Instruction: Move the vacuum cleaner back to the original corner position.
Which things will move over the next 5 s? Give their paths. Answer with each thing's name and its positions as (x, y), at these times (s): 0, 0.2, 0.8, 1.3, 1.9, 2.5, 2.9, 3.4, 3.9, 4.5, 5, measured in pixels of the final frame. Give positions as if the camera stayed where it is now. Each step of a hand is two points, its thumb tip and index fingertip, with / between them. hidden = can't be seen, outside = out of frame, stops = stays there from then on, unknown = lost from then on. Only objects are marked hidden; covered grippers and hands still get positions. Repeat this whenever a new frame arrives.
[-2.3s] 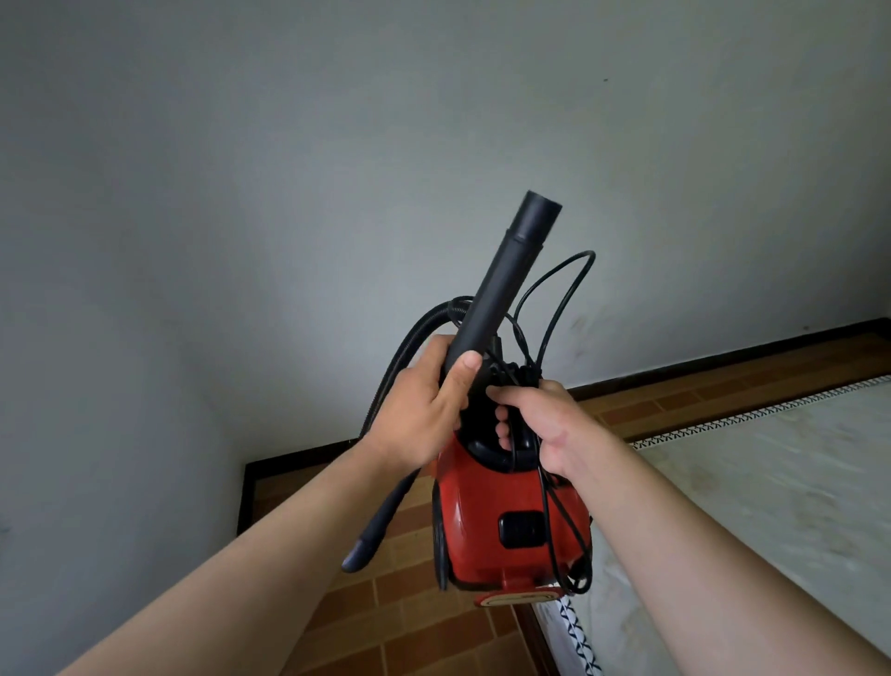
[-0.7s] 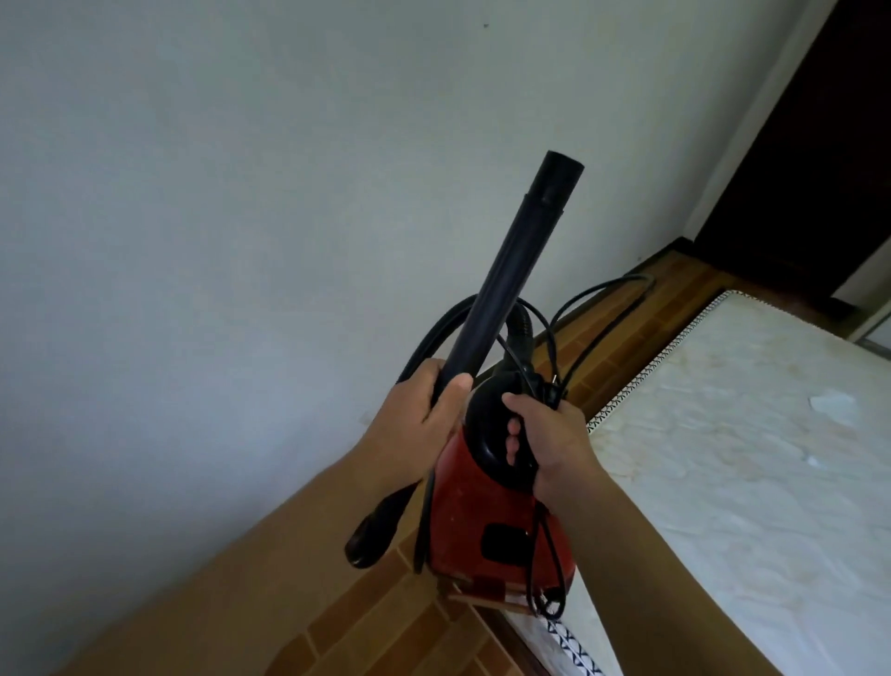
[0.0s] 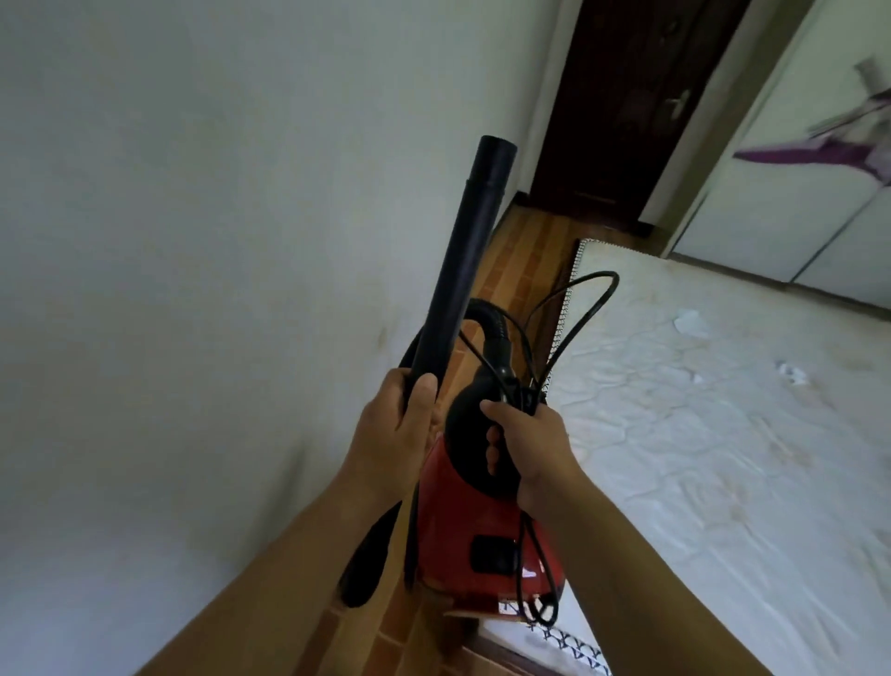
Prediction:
red vacuum cleaner with black hose, wand and cord: (480, 502) (451, 457) (495, 334) (530, 254) (533, 181) (573, 153) (581, 138) (590, 119) (609, 116) (620, 112) (651, 118)
left hand: (431, 376)/(437, 398) (421, 341)/(427, 362) (485, 239)/(486, 259) (521, 180)/(520, 199) (529, 126)/(529, 143) (568, 106)/(569, 117) (578, 96)/(578, 108) (589, 85)/(588, 95) (607, 84)/(606, 95) (622, 84)/(621, 97) (666, 92)/(661, 107)
right hand: (483, 409)/(492, 412) (471, 377)/(479, 380) (510, 290)/(514, 293) (539, 220)/(540, 226) (546, 158)/(547, 166) (580, 136)/(583, 142) (590, 123)/(591, 130) (602, 108)/(604, 111) (618, 109)/(620, 110) (634, 110)/(637, 111) (668, 121)/(671, 123)

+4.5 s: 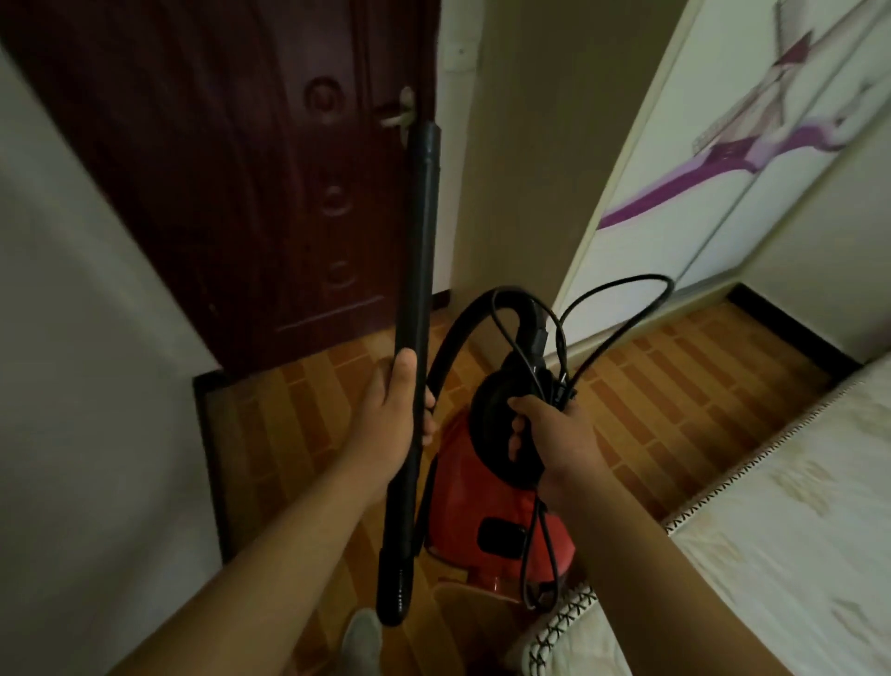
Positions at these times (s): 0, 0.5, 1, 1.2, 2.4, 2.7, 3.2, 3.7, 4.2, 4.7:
red vacuum cleaner with black hose, wand and cord: (494, 481) (563, 384) (661, 325) (688, 307) (860, 243) (876, 226) outside outside (885, 216) (846, 247)
left hand: (408, 351)/(429, 382) (548, 268)/(546, 307) (670, 226)/(660, 260) (693, 218)/(684, 249) (860, 172)/(849, 197) (875, 161)/(865, 183) outside outside (877, 178)/(869, 193) (838, 215)/(837, 226)
right hand: (510, 406)/(521, 404) (593, 345)/(600, 344) (687, 306)/(699, 307) (715, 290)/(727, 292) (876, 234)/(882, 237) outside outside outside (887, 217)/(885, 223) (841, 253)/(841, 257)

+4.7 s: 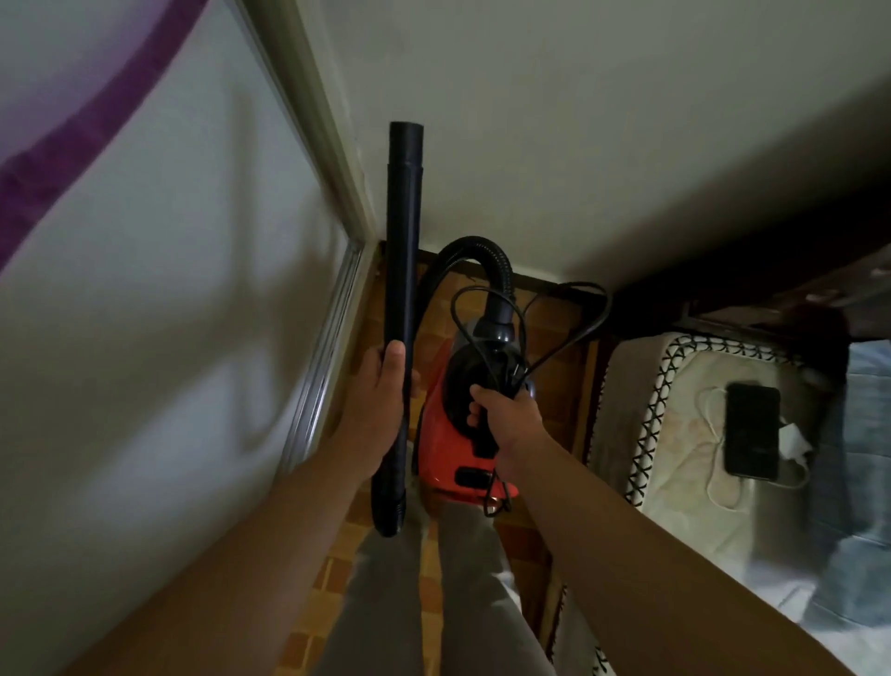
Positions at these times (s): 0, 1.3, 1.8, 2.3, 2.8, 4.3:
red vacuum cleaner with black hose, wand and cord: (471, 425) (459, 366) (464, 359) (465, 357) (469, 356) (472, 361)
left hand: (397, 339)/(416, 364) (418, 321)/(427, 332) (422, 321)/(429, 332) (426, 319)/(433, 331) (442, 324)/(440, 339) (444, 334)/(440, 330)
right hand: (473, 390)/(479, 387) (462, 352)/(468, 356) (467, 346)/(475, 351) (463, 340)/(474, 340) (467, 350)/(475, 347) (501, 354)/(515, 358)

